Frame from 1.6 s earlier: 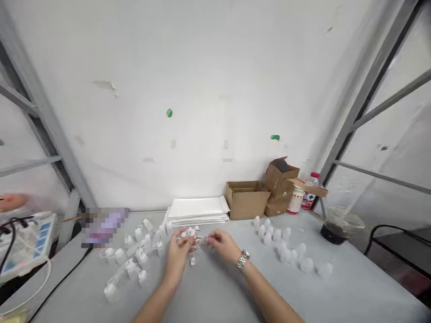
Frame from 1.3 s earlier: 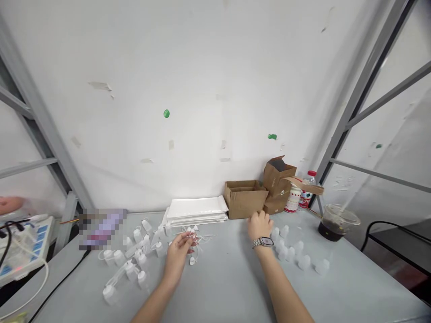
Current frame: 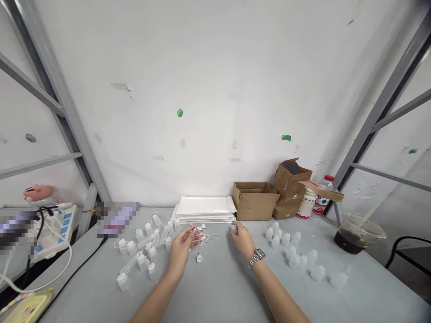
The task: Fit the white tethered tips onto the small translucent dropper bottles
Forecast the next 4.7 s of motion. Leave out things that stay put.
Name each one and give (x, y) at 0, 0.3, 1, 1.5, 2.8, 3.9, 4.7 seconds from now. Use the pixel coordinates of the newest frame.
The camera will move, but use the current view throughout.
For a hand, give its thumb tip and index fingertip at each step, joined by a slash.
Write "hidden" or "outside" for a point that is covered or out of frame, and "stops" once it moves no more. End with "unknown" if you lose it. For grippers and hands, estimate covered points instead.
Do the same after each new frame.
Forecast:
small translucent dropper bottle: (234, 229) (214, 233) (208, 242) (206, 241) (208, 249) (210, 249) (208, 241)
left hand: (197, 228)/(197, 227) (200, 230)/(202, 229) (206, 234)/(211, 233) (201, 230)/(207, 231) (209, 237)/(214, 231) (208, 240)/(218, 242) (200, 231)/(206, 230)
right hand: (232, 231)/(230, 226) (212, 237)/(209, 237) (207, 247)/(203, 247) (203, 241)/(202, 248) (205, 248)/(208, 261) (213, 250)/(207, 259) (205, 247)/(203, 241)

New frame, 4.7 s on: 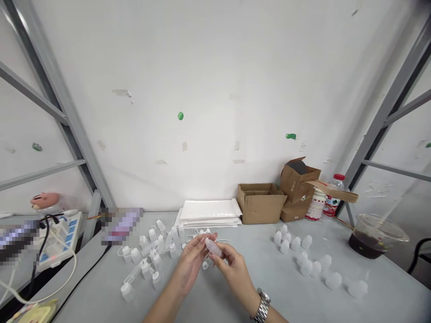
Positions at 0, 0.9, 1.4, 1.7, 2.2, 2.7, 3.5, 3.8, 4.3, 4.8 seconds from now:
right hand: (211, 254)/(208, 247) (217, 256)/(212, 245) (221, 256)/(211, 243) (215, 257)/(213, 250) (219, 254)/(211, 246) (219, 253)/(210, 242) (220, 254)/(213, 252) (220, 254)/(213, 253) (219, 256)/(211, 251) (218, 257)/(213, 261)

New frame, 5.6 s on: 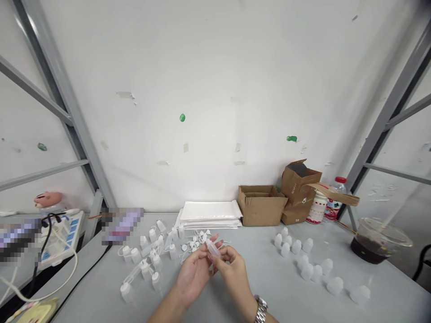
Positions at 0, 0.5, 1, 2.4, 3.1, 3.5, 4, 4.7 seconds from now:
left hand: (208, 253)/(215, 234) (206, 245)/(216, 235) (206, 244)/(216, 235) (206, 238)/(212, 238) (205, 238)/(212, 239) (208, 241)/(214, 239) (202, 236)/(213, 235) (205, 243)/(210, 237)

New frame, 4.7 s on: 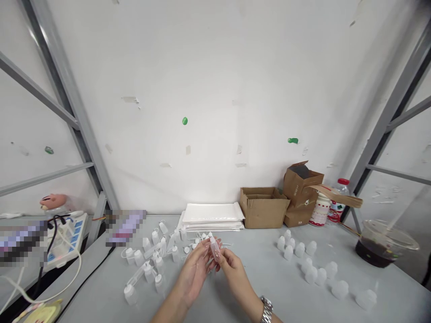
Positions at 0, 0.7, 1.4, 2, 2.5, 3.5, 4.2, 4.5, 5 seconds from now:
small translucent dropper bottle: (215, 249) (215, 252) (215, 257) (216, 255) (216, 259) (218, 258) (219, 259) (218, 257) (218, 253)
thin clear plastic tether: (209, 249) hidden hidden (209, 255) (209, 259) hidden hidden (213, 260) (211, 261)
left hand: (208, 245)/(213, 239) (209, 247)/(214, 244) (212, 251)/(215, 248) (210, 249)/(216, 242) (211, 250)/(217, 244) (211, 249)/(220, 239) (212, 252)/(221, 243) (212, 252)/(222, 242) (211, 248)/(219, 240)
right hand: (215, 251)/(213, 260) (213, 256)/(213, 271) (214, 262)/(211, 262) (212, 260)/(218, 267) (220, 260)/(216, 266) (225, 261)/(218, 262) (221, 262)/(219, 265) (217, 266)/(224, 265) (212, 261)/(226, 263)

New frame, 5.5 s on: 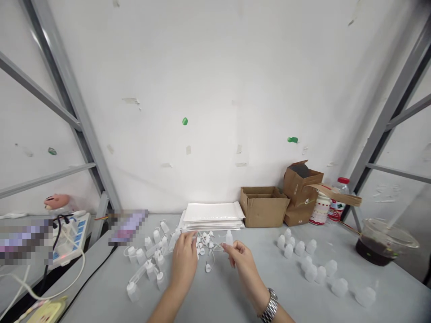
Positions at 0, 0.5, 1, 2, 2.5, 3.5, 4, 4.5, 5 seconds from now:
small translucent dropper bottle: (229, 239) (221, 247) (216, 252) (226, 242) (220, 247) (215, 255) stops
thin clear plastic tether: (220, 245) (214, 249) (209, 251) (215, 240) (211, 240) stops
left hand: (196, 239)/(198, 231) (203, 249)/(206, 245) (204, 251)/(208, 246) (204, 236)/(204, 240) (206, 239)/(204, 235) (210, 241)/(198, 229) (210, 240)/(208, 237) stops
right hand: (223, 243)/(233, 255) (215, 250)/(225, 262) (210, 258)/(221, 266) (220, 246)/(218, 250) (216, 249)/(215, 262) (215, 257)/(213, 256) (219, 257)/(215, 258) (214, 252)/(217, 256) (214, 253)/(216, 254)

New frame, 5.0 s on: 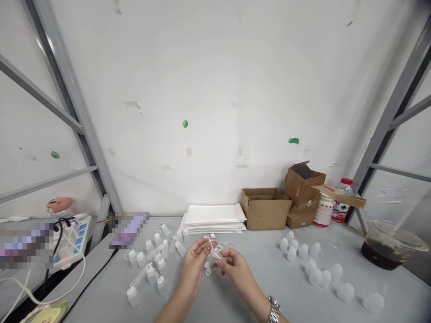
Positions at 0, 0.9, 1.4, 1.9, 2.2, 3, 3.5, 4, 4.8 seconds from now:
small translucent dropper bottle: (217, 256) (217, 254) (217, 255) (217, 257) (217, 257) (220, 243) (218, 255) stops
thin clear plastic tether: (211, 245) (211, 244) (212, 242) (207, 242) (209, 242) (209, 236) (206, 243) stops
left hand: (211, 245)/(209, 239) (211, 245)/(209, 238) (211, 243)/(209, 235) (212, 243)/(211, 237) (210, 242)/(209, 237) (202, 239)/(206, 233) (205, 241)/(206, 232) stops
right hand: (215, 256)/(217, 257) (217, 257)/(219, 256) (221, 248)/(217, 264) (222, 247)/(216, 270) (216, 255)/(217, 261) (226, 247)/(224, 258) (218, 257)/(219, 267) stops

